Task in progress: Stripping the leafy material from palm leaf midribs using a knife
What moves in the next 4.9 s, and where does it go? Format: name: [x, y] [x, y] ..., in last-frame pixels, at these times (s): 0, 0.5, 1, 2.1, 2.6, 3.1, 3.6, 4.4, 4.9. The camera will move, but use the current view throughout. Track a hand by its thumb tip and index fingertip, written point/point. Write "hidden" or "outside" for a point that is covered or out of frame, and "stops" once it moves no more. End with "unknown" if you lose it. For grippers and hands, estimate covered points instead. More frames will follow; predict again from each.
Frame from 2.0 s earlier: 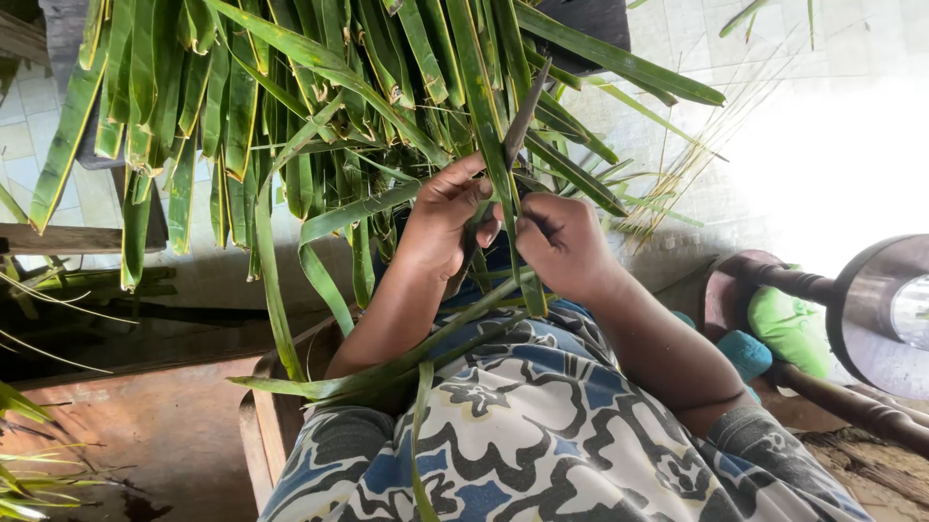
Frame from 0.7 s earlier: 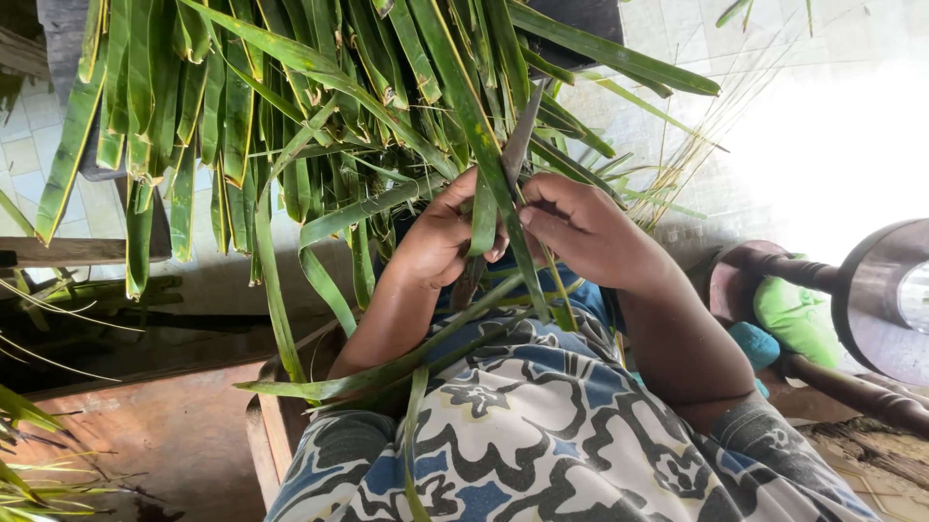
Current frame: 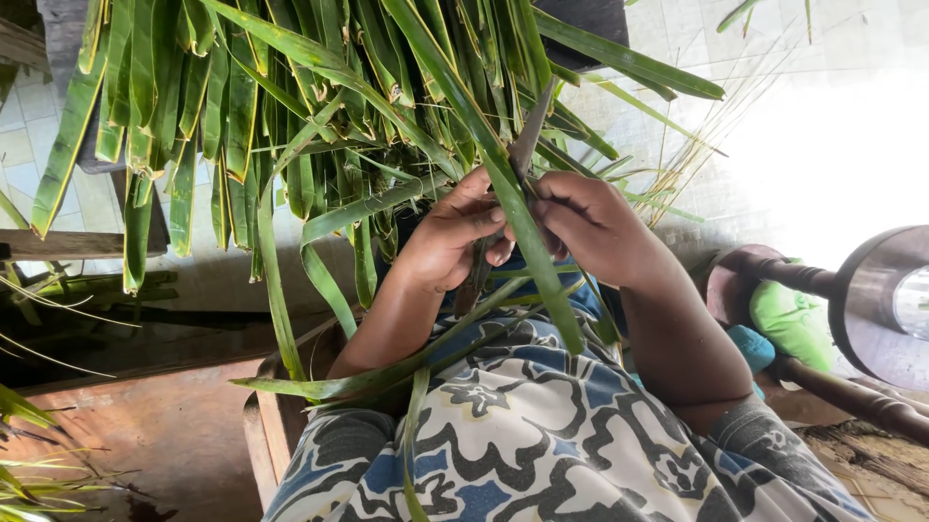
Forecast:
knife with a pointed blade: [511, 181] [501, 173] [493, 168] [491, 165] [496, 168] [479, 151] [459, 140] [470, 146] [438, 140]
long palm leaf with midrib: [491, 152] [485, 155] [481, 155] [476, 150] [480, 150] [469, 144] [450, 139] [455, 138] [439, 141]
left hand: [502, 215]/[513, 160] [488, 207]/[497, 150] [486, 197]/[493, 148] [486, 196]/[489, 150] [490, 197]/[496, 155] [475, 184]/[471, 134] [462, 175]/[455, 121] [466, 179]/[466, 124] [444, 171]/[434, 118]
right hand: [537, 208]/[530, 229] [547, 218]/[543, 236] [532, 214]/[528, 215] [526, 207]/[512, 191] [525, 187]/[507, 177] [512, 172]/[488, 169] [492, 180]/[478, 180] [510, 192]/[488, 197] [512, 183]/[492, 181]

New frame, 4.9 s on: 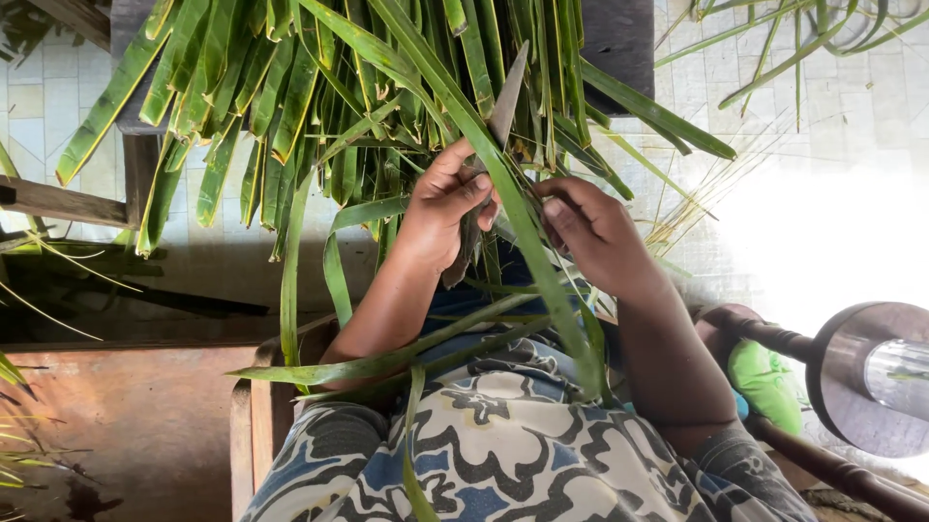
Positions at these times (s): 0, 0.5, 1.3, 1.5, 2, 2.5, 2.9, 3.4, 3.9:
knife with a pointed blade: [486, 152] [482, 154] [521, 176] [503, 175] [509, 174] [512, 176] [488, 169] [485, 168] [468, 163]
long palm leaf with midrib: [489, 152] [464, 129] [497, 149] [496, 149] [494, 154] [494, 153] [485, 151] [482, 154] [473, 156]
left hand: [487, 181]/[486, 132] [486, 173]/[480, 126] [513, 204]/[517, 158] [499, 194]/[500, 153] [503, 200]/[507, 153] [507, 206]/[509, 156] [487, 194]/[486, 142] [484, 190]/[481, 143] [468, 182]/[470, 135]
right hand: [553, 199]/[532, 195] [579, 174]/[573, 150] [554, 187]/[551, 171] [552, 192]/[552, 183] [560, 190]/[548, 192] [559, 199]/[547, 198] [563, 210]/[557, 203] [567, 209]/[559, 207] [583, 217]/[575, 212]

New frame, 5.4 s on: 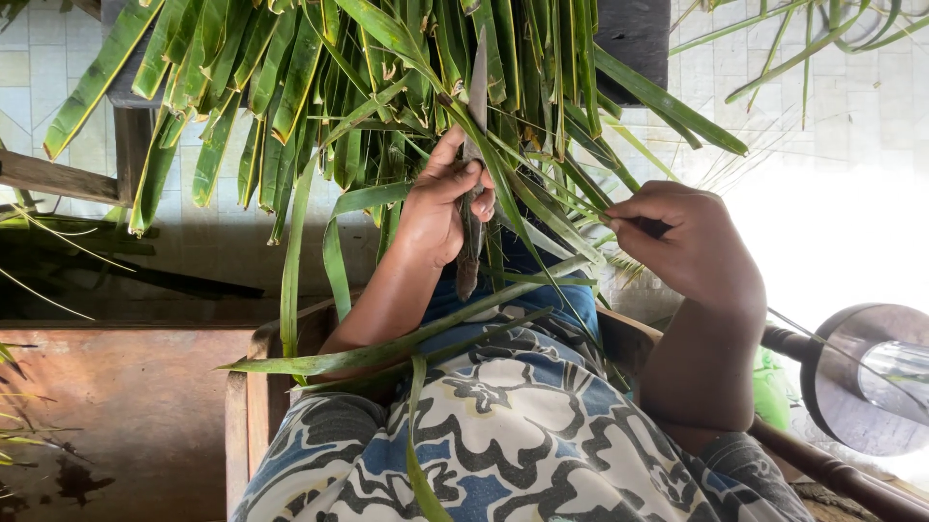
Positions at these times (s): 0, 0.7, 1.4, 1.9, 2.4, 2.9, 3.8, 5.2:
knife with a pointed blade: [473, 151] [447, 137] [426, 117] [413, 137] [409, 131] [542, 211] [536, 242] [506, 177]
long palm leaf with midrib: [496, 145] [557, 119] [531, 119] [524, 131] [568, 109] [543, 148] [547, 205] [521, 153]
left hand: [474, 168]/[469, 124] [455, 164]/[422, 110] [412, 153]/[430, 97] [416, 159]/[445, 103] [410, 159]/[425, 92] [538, 231]/[553, 163] [518, 259]/[549, 219] [501, 199]/[509, 132]
right hand: [614, 223]/[606, 216] [644, 196]/[634, 186] [609, 191]/[601, 180] [604, 200]/[597, 188] [634, 179]/[627, 168] [582, 193]/[578, 185] [578, 227]/[563, 235] [561, 216]/[550, 216]

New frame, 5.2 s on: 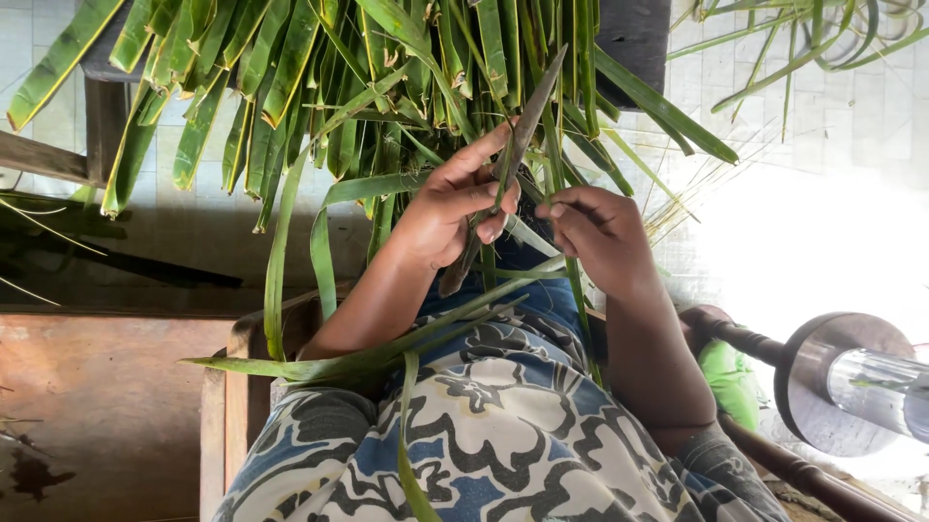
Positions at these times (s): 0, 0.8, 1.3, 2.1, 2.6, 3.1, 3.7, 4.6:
knife with a pointed blade: [504, 168] [499, 162] [499, 165] [479, 152] [462, 143] [530, 195] [539, 212] [530, 197]
long palm leaf with midrib: [520, 145] [526, 148] [525, 153] [517, 149] [523, 151] [535, 151] [550, 161] [538, 162]
left hand: [497, 190]/[509, 123] [494, 182]/[501, 118] [495, 184]/[502, 122] [477, 167]/[476, 106] [462, 164]/[461, 107] [526, 212]/[539, 153] [534, 232]/[554, 168] [525, 222]/[542, 158]
right hand: [557, 211]/[546, 210] [562, 192]/[554, 187] [556, 210]/[558, 190] [570, 192]/[564, 190] [581, 196]/[574, 194] [571, 178]/[566, 170] [570, 184]/[562, 184] [560, 193]/[561, 186]

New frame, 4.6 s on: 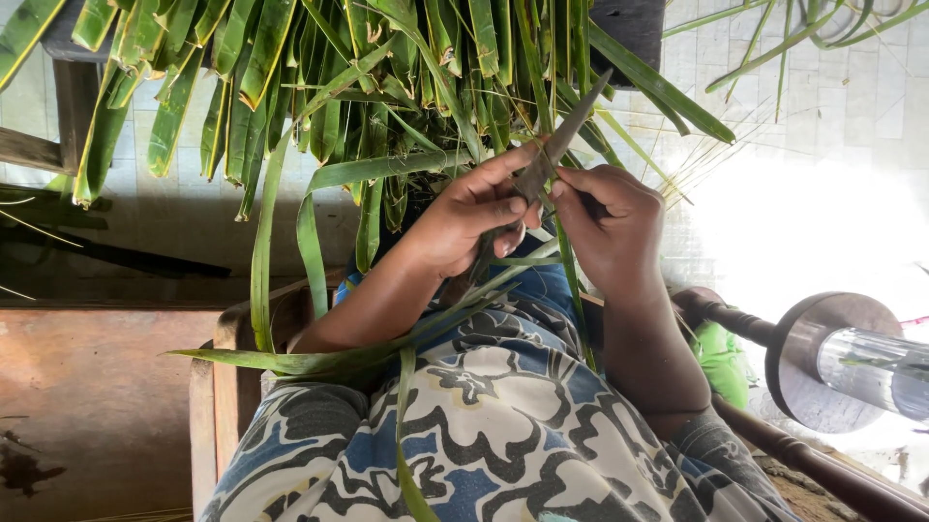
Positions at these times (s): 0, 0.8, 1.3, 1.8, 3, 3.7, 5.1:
knife with a pointed blade: [528, 183] [510, 173] [494, 156] [505, 166] [472, 146] [449, 131] [439, 129]
long palm leaf with midrib: [537, 145] [525, 141] [517, 135] [522, 135] [504, 131] stops
left hand: [523, 208]/[540, 142] [502, 198]/[522, 132] [490, 179]/[503, 110] [498, 190]/[512, 123] [468, 164]/[471, 96] [454, 147]/[446, 81] [438, 154]/[437, 82]
right hand: [560, 178]/[561, 170] [568, 175]/[559, 169] [564, 183]/[558, 177] [562, 183]/[556, 180] [570, 196]/[555, 191] [578, 197]/[567, 193] [584, 191]/[577, 186]

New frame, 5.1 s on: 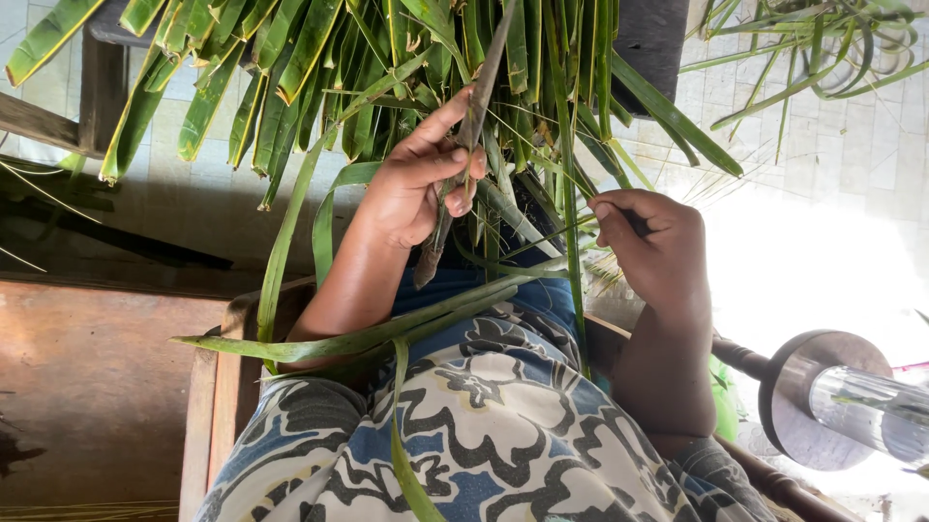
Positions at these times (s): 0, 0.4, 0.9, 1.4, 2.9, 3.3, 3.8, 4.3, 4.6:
knife with a pointed blade: [467, 139] [537, 210] [531, 193] [456, 141] [535, 189] [507, 170] [532, 186] [528, 179] [562, 216]
long palm leaf with midrib: [525, 145] [552, 148] [546, 152] [526, 143] [542, 155] [527, 144] [543, 148] [548, 153] [568, 166]
left hand: [464, 163]/[469, 94] [527, 225]/[558, 159] [520, 213]/[548, 151] [454, 167]/[457, 88] [529, 206]/[553, 150] [501, 188]/[520, 130] [524, 208]/[548, 143] [519, 199]/[542, 135] [558, 234]/[587, 171]
right hand: [602, 208]/[594, 204] [598, 198]/[585, 196] [593, 200]/[583, 197] [595, 204]/[585, 199] [586, 200]/[579, 190] stops

